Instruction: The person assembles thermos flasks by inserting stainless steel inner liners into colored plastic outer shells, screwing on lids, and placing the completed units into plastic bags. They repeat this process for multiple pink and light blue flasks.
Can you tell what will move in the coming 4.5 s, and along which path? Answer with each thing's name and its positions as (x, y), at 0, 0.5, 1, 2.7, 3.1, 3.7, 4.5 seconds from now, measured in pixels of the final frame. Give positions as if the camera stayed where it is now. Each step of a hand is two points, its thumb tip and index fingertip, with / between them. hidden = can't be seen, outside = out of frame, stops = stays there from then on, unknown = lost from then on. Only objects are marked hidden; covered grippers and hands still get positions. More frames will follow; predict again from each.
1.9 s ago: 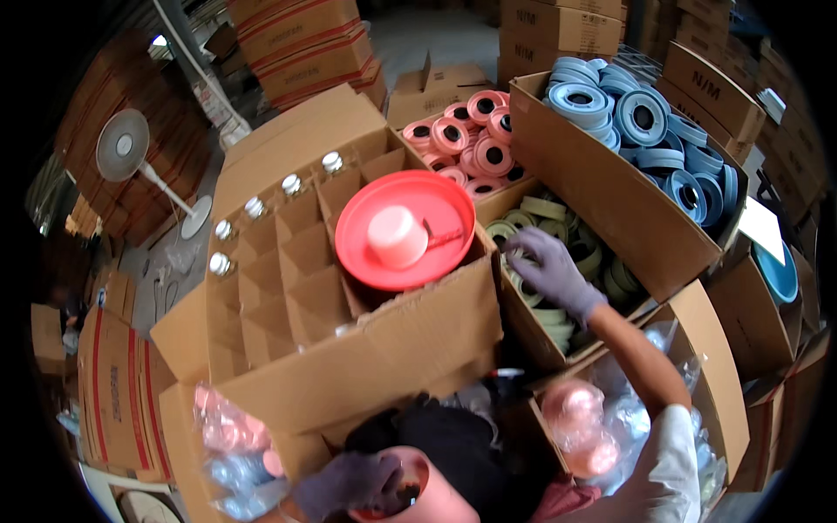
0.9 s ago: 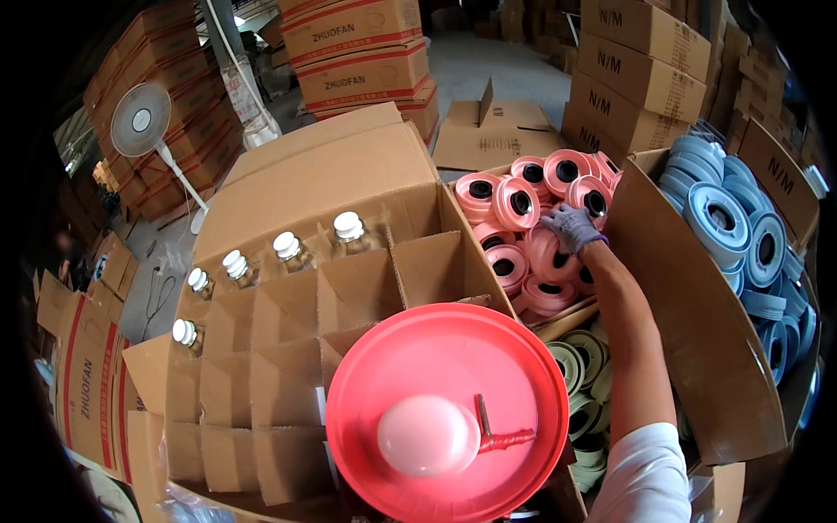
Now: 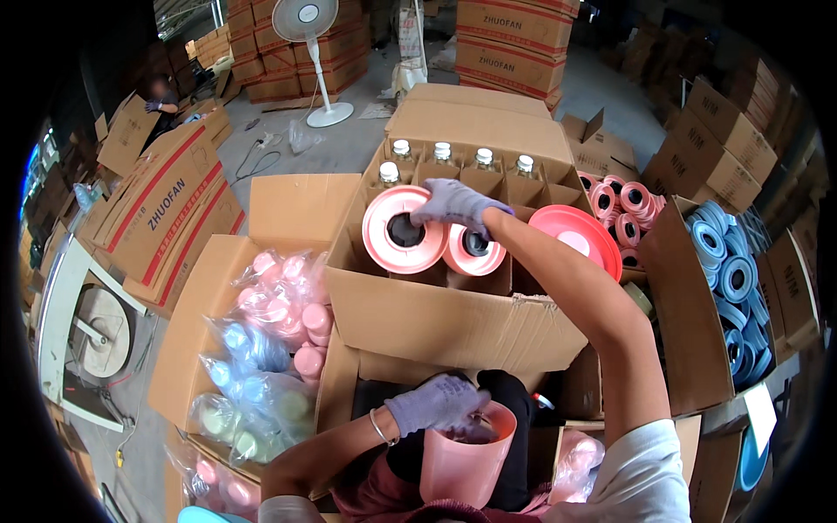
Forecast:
pink thermos flask body: (467, 458) (459, 480) (459, 480) (506, 487) (503, 483) (510, 462) (510, 480)
pink thermos base with black center: (404, 230) (428, 318) (474, 361) (574, 486) (570, 476) (562, 464) (577, 463)
left hand: (483, 427)/(481, 396) (412, 332)/(415, 304) (468, 392)/(464, 357) (485, 474)/(501, 458) (478, 461)/(491, 444) (480, 449)/(489, 441) (472, 445)/(472, 439)
right hand: (415, 223)/(424, 200) (463, 362)/(470, 300) (477, 372)/(481, 340) (598, 448)/(572, 427) (586, 465)/(568, 440) (565, 439)/(568, 411) (556, 507)/(565, 436)

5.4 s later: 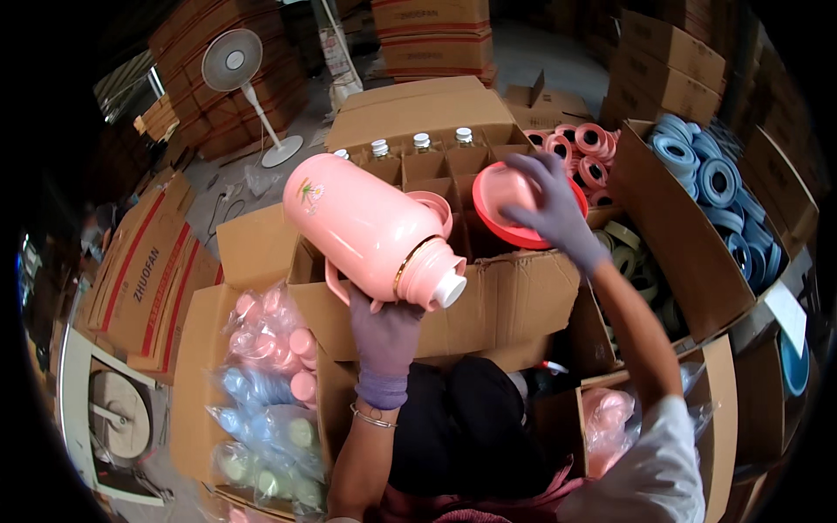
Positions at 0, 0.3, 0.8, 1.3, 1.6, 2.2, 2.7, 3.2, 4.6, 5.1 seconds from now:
pink thermos flask body: (366, 229) (410, 228) (437, 245) (391, 259) (408, 399) (408, 407) (415, 391) (478, 468) stops
pink thermos base with black center: (301, 180) (338, 181) (379, 174) (348, 161) (456, 383) (469, 393) (491, 422) hidden hidden hidden
pink cup lid: (506, 194) (501, 285) (509, 332) (455, 377) (420, 384) (348, 394) (292, 397) (481, 402) stops
red two-pronged wrench: (553, 216) (553, 216) (553, 216) (553, 216) (544, 211) (506, 415) (600, 305) (555, 204) (541, 212) (541, 212)
clear plastic bag: hidden hidden hidden hidden hidden hidden hidden hidden (491, 273) (501, 419)
left hand: (379, 280)/(385, 252) (416, 276)/(441, 253) (420, 304)/(451, 282) (377, 338)/(382, 309) (359, 375)/(365, 365) (385, 389)/(391, 375) (333, 358)/(340, 345) (342, 364)/(329, 339) (446, 302)/(455, 293) (440, 517)/(453, 511)
right hand: (505, 212)/(511, 163) (532, 274)/(517, 254) (546, 330)/(503, 333) (485, 339)/(475, 351) (543, 214)/(543, 209) (501, 418)/(487, 404) (577, 329)/(579, 325) (552, 195)/(551, 183) (457, 315)/(469, 269) (521, 420)/(533, 394)

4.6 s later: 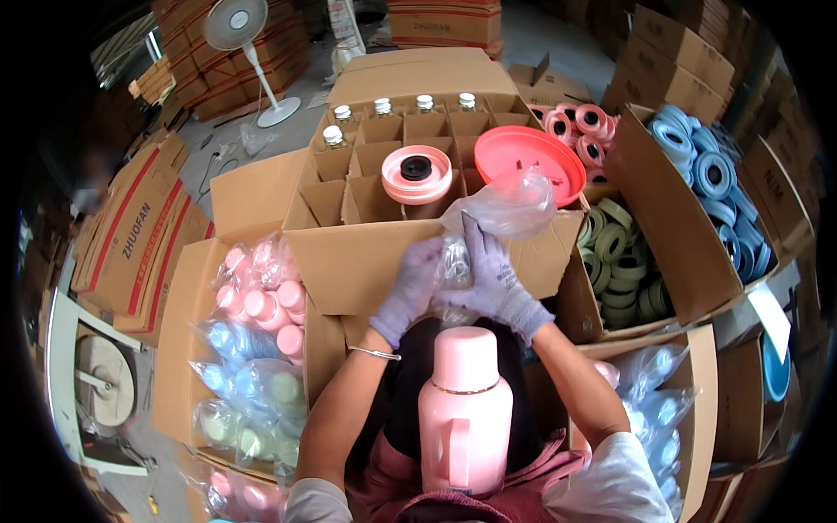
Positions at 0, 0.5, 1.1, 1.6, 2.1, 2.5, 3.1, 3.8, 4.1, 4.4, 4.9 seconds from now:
pink thermos flask body: (464, 429) (464, 429) (520, 452) (675, 367) (630, 383) stops
pink cup lid: (466, 357) (466, 357) (492, 380) (704, 333) (637, 371) stops
clear plastic bag: (487, 229) (492, 374) (509, 437) (689, 351) (627, 375) stops
light blue thermos flask body: hidden hidden hidden hidden (619, 435) (615, 427) (627, 302) (462, 304) (466, 356) (470, 401) (459, 379)
clear plastic bag: hidden hidden hidden hidden (621, 432) (618, 420) (654, 281) (699, 331) (644, 339) (545, 341) (542, 337)
light blue cup lid: hidden hidden hidden hidden hidden hidden hidden (557, 271) (516, 443) hidden hidden
left hand: (440, 255)/(449, 248) (428, 477)/(441, 472) outside (543, 471)/(552, 466) (549, 448)/(554, 448) (567, 429)/(575, 426) (527, 329)/(531, 300) (370, 283)/(383, 271) (381, 342)/(399, 325) (424, 367)/(431, 379) (429, 327)/(447, 340)
right hand: (451, 267)/(466, 222) (509, 380)/(522, 354) (542, 433)/(551, 405) (665, 376)/(671, 371) (642, 390)/(635, 393) (626, 380)/(621, 385) (705, 340)/(691, 350) (800, 369)/(803, 329) (596, 297)/(591, 297) (500, 341)/(502, 337) (569, 156)/(563, 157)

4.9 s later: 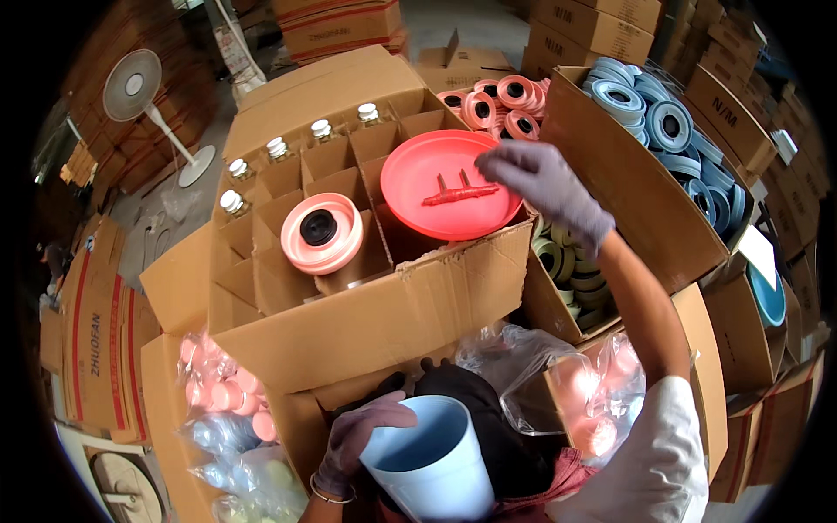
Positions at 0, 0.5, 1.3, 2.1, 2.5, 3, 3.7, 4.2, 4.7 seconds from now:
light blue thermos flask body: (429, 464) (403, 382) (408, 423) (422, 487) (427, 501) outside (376, 470) (366, 483) (367, 483)
shiny silver inner liner: (369, 118) (369, 118) (335, 83) (369, 437) (375, 482) (411, 465) (448, 445) (422, 427) (427, 439)
light blue cup lid: hidden hidden hidden (496, 519) (509, 508) (524, 496) (494, 488) outside outside
left hand: (379, 425)/(405, 423) (390, 357)/(422, 364) (320, 296)/(333, 260) (360, 460)/(344, 421) (367, 505)/(356, 465) outside/(365, 495) (366, 480)/(343, 462) (365, 474)/(339, 448) (368, 477)/(344, 449)
right hand: (494, 166)/(487, 166) (405, 105)/(409, 101) (410, 69)/(416, 31) (501, 496)/(492, 461) (503, 516)/(503, 468) (517, 496)/(529, 449) (503, 513)/(489, 512) (421, 519)/(378, 456) outside/(369, 474)

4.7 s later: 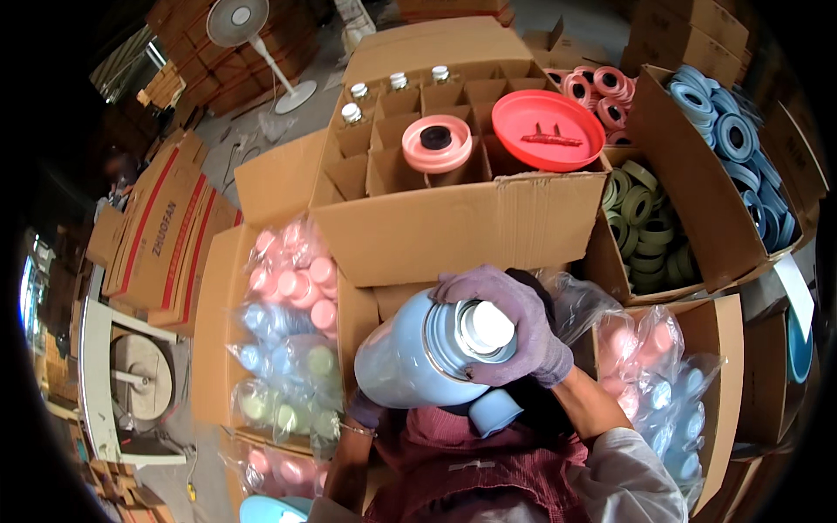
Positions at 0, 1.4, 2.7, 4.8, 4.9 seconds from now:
light blue thermos flask body: (421, 350) (415, 368) (483, 374) stops
shiny silver inner liner: (485, 327) (468, 348) (495, 326) (469, 327) (469, 327)
light blue cup lid: (496, 413) (517, 333) (487, 441) (477, 445) (477, 445)
light blue thermos base with black center: hidden hidden hidden (519, 204) (522, 231)
left hand: (409, 374)/(397, 340) (412, 390)/(402, 367) (498, 333)/(494, 323) (531, 269)/(502, 191) (515, 283)/(511, 217)
right hand: (464, 376)/(448, 299) (532, 339)/(551, 328) (586, 294)/(593, 287) (519, 228)/(510, 211) (534, 234)/(518, 241)

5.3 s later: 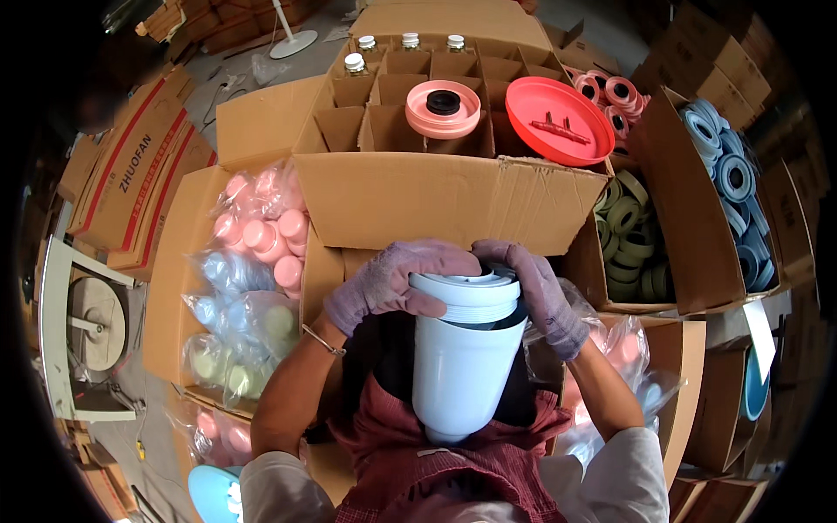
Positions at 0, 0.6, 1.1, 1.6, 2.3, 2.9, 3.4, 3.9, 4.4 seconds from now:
light blue thermos flask body: (464, 370) (466, 376) (500, 420) (528, 384) (512, 386) (518, 412) (523, 381) (504, 353) (385, 240)
light blue cup lid: (447, 434) (426, 443) (407, 450) (413, 364) (414, 416) (440, 437) (408, 401) (376, 361) hidden
light blue thermos base with black center: (466, 290) (472, 307) (586, 395) (604, 375) (582, 370) (602, 406) (580, 379) (572, 342) (451, 185)
left hand: (449, 323)/(473, 272) (455, 295)/(472, 273) (459, 398)/(465, 375) (502, 368)/(520, 346) (468, 346)/(475, 334) (472, 364)/(476, 354) (478, 356)/(488, 339) (448, 332)/(459, 318) (299, 254)/(304, 233)
right hand: (511, 251)/(481, 253) (515, 308)/(492, 290) (593, 390)/(581, 352) (628, 355)/(603, 319) (605, 358)/(598, 311) (595, 467)/(599, 357) (596, 359)/(581, 315) (565, 324)/(552, 287) (490, 164)/(473, 128)

